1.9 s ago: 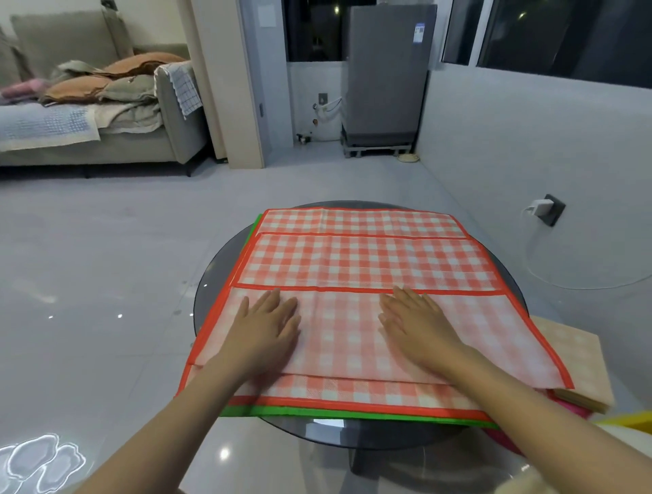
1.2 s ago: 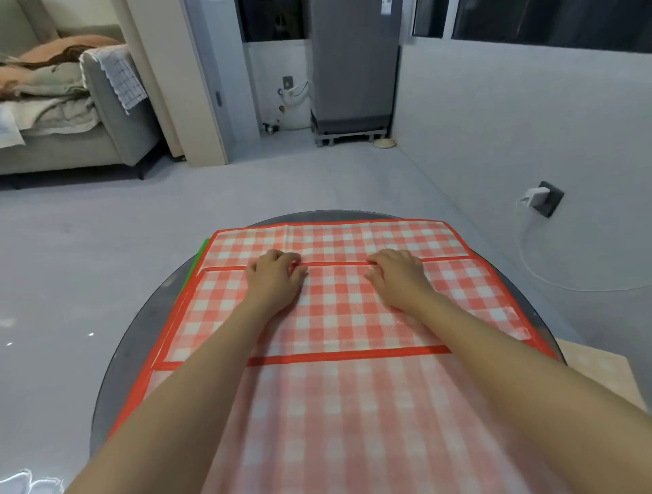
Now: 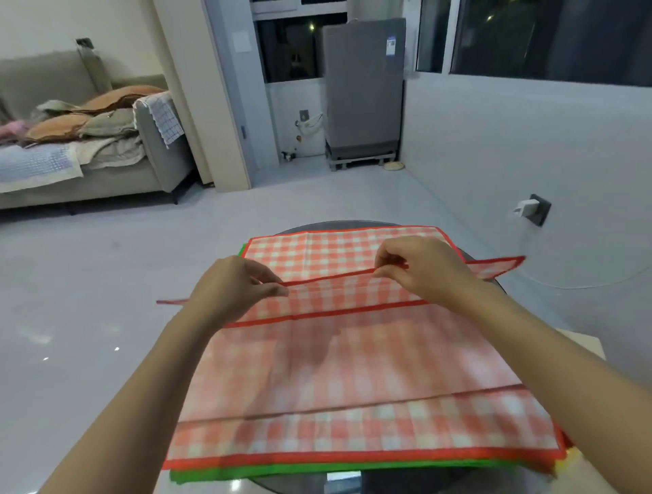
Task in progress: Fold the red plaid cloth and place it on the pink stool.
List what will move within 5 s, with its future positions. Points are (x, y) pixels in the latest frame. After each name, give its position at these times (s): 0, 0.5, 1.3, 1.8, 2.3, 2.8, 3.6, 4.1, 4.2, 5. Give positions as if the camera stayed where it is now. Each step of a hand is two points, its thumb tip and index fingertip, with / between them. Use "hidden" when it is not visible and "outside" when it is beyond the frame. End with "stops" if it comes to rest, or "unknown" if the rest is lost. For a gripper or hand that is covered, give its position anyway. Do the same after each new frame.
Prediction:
red plaid cloth: (346, 336) (351, 344) (356, 349) (358, 352) (358, 352) (358, 352) (358, 352) (358, 352) (366, 346) (365, 341)
left hand: (289, 289)/(284, 287) (290, 384)/(293, 383) (328, 346)/(327, 344) (354, 338)/(352, 307) (355, 341)/(348, 304) (356, 342)/(348, 305) (252, 335)/(245, 310) (246, 332)/(231, 306) (250, 332)/(234, 308) (212, 316)/(204, 310)
right hand: (374, 269)/(377, 268) (385, 375)/(383, 370) (372, 382)/(373, 375) (364, 344)/(362, 332) (387, 317)/(391, 290) (426, 306)/(439, 282) (347, 330)/(345, 301) (317, 341)/(307, 316) (294, 362)/(287, 329) (281, 393)/(280, 335)

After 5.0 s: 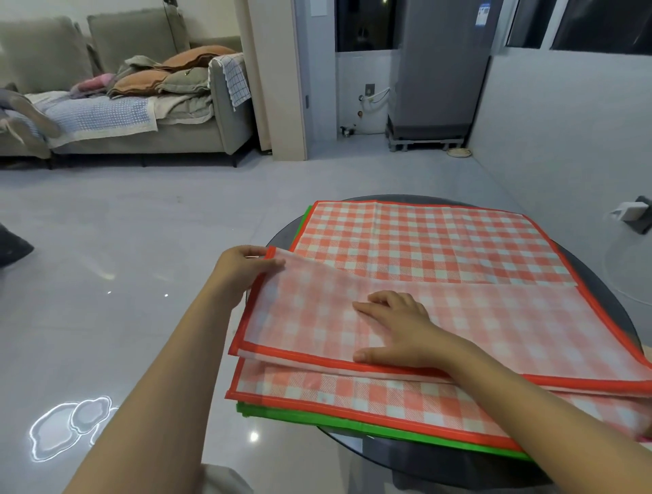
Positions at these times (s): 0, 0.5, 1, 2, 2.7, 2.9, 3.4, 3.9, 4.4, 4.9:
red plaid cloth: (433, 321) (453, 338) (480, 337) (481, 322) (495, 319) (495, 319) (495, 319) (490, 320) (488, 318) (500, 316)
left hand: (285, 266)/(276, 259) (351, 211)/(347, 232) (456, 266)/(431, 263) (463, 338)/(441, 321) (479, 344)/(465, 298) (478, 341)/(464, 299) (476, 313)/(458, 308) (441, 272)/(429, 267) (438, 271)/(430, 281) (416, 258)/(436, 282)
right hand: (351, 353)/(351, 296) (409, 304)/(405, 278) (470, 297)/(467, 296) (525, 317)/(490, 299) (487, 342)/(488, 303) (512, 340)/(521, 305) (516, 326)/(509, 297) (534, 295)/(544, 308) (537, 290)/(540, 294) (570, 281)/(551, 294)

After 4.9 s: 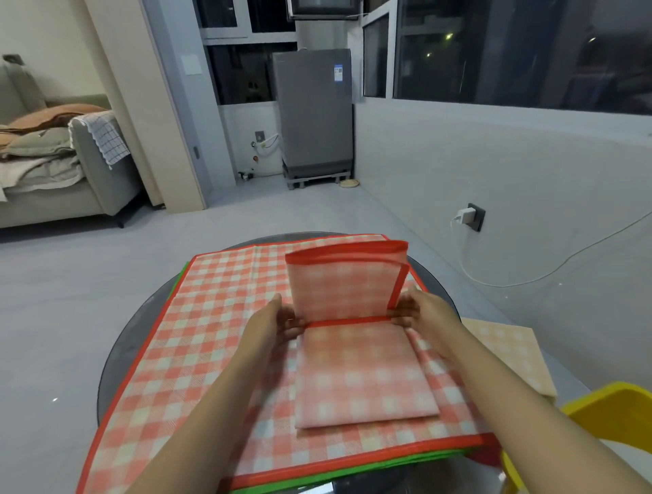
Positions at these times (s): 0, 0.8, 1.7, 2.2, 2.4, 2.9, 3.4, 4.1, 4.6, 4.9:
red plaid cloth: (352, 334) (357, 372) (356, 368) (407, 335) (458, 279) (543, 281) (509, 335) (501, 351) (503, 351) (513, 352)
left hand: (280, 296)/(301, 315) (340, 333)/(341, 306) (319, 331)/(293, 320) (350, 279)/(340, 278) (407, 232)/(400, 238) (495, 267)/(489, 259) (471, 345)/(465, 330) (466, 366)/(462, 356) (469, 360)/(463, 355) (499, 324)/(488, 317)
right hand: (405, 287)/(392, 302) (356, 324)/(348, 301) (383, 324)/(402, 307) (457, 275)/(465, 274) (523, 232)/(517, 243) (592, 283)/(594, 272) (547, 363)/(549, 350) (541, 382)/(545, 371) (543, 379)/(545, 370) (553, 341)/(553, 330)

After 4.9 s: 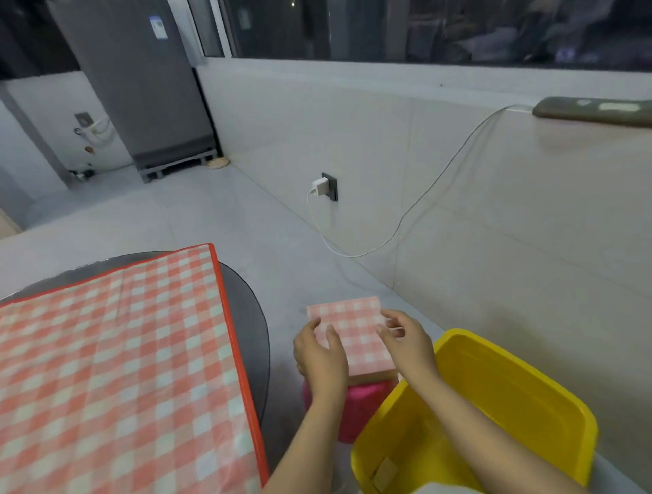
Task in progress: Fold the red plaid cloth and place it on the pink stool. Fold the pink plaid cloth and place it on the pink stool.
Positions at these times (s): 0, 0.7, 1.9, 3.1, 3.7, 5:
red plaid cloth: (107, 372) (107, 372) (114, 384) (108, 409) (129, 396) (71, 420)
left hand: (326, 326)/(318, 318) (26, 470)/(48, 445) outside outside outside/(5, 403) outside
right hand: (378, 327)/(379, 312) (71, 462)/(60, 438) outside outside (82, 377)/(90, 383) (105, 461)/(118, 403)

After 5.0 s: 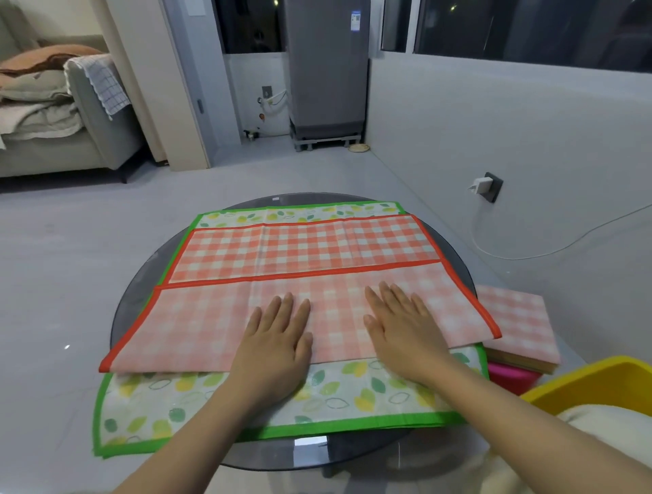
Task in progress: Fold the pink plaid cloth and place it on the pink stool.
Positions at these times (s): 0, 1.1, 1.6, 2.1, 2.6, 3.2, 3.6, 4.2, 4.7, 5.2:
red plaid cloth: (316, 287) (316, 287) (316, 287) (316, 287) (305, 298) (301, 280) (304, 309) (310, 317) (314, 317) (308, 313)
left hand: (310, 325)/(307, 290) (286, 326)/(287, 292) (202, 330)/(204, 298) (261, 258)/(264, 250) (276, 221)/(275, 217) (261, 195)/(261, 198) (249, 262)/(252, 260) (270, 367)/(272, 360) (297, 315)/(299, 308) (308, 294)/(301, 268)
right hand: (367, 311)/(368, 280) (321, 314)/(317, 284) (320, 314)/(318, 285) (326, 255)/(322, 239) (331, 220)/(331, 214) (329, 183)/(330, 187) (352, 242)/(351, 242) (357, 346)/(357, 344) (352, 326)/(349, 325) (333, 298)/(330, 291)

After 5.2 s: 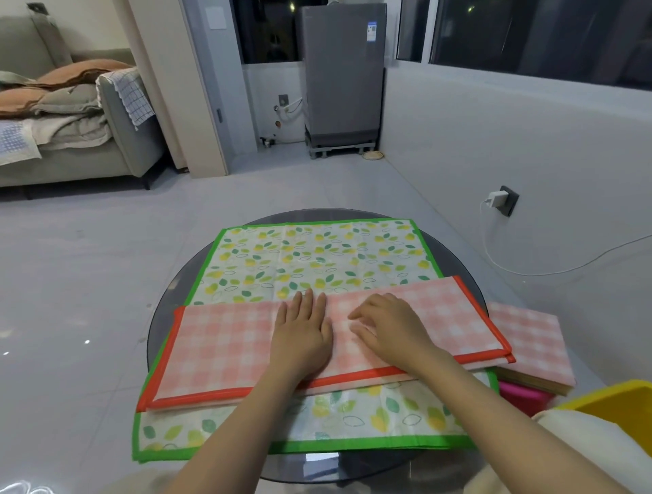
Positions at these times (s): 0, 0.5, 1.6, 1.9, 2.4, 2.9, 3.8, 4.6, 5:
red plaid cloth: (338, 338) (338, 338) (338, 338) (338, 338) (338, 338) (321, 333) (377, 337) (387, 330) (390, 322)
left hand: (327, 314)/(320, 288) (326, 316)/(321, 285) (300, 314)/(297, 288) (232, 319)/(226, 294) (234, 322)/(217, 299) (193, 314)/(179, 302) (340, 262)/(325, 261) (344, 295)/(343, 292) (348, 316)/(337, 311)
right hand: (350, 320)/(347, 311) (373, 299)/(378, 275) (321, 310)/(323, 285) (323, 312)/(325, 285) (287, 328)/(280, 304) (263, 386)/(263, 315) (372, 284)/(363, 284) (364, 341)/(363, 316) (410, 312)/(390, 289)

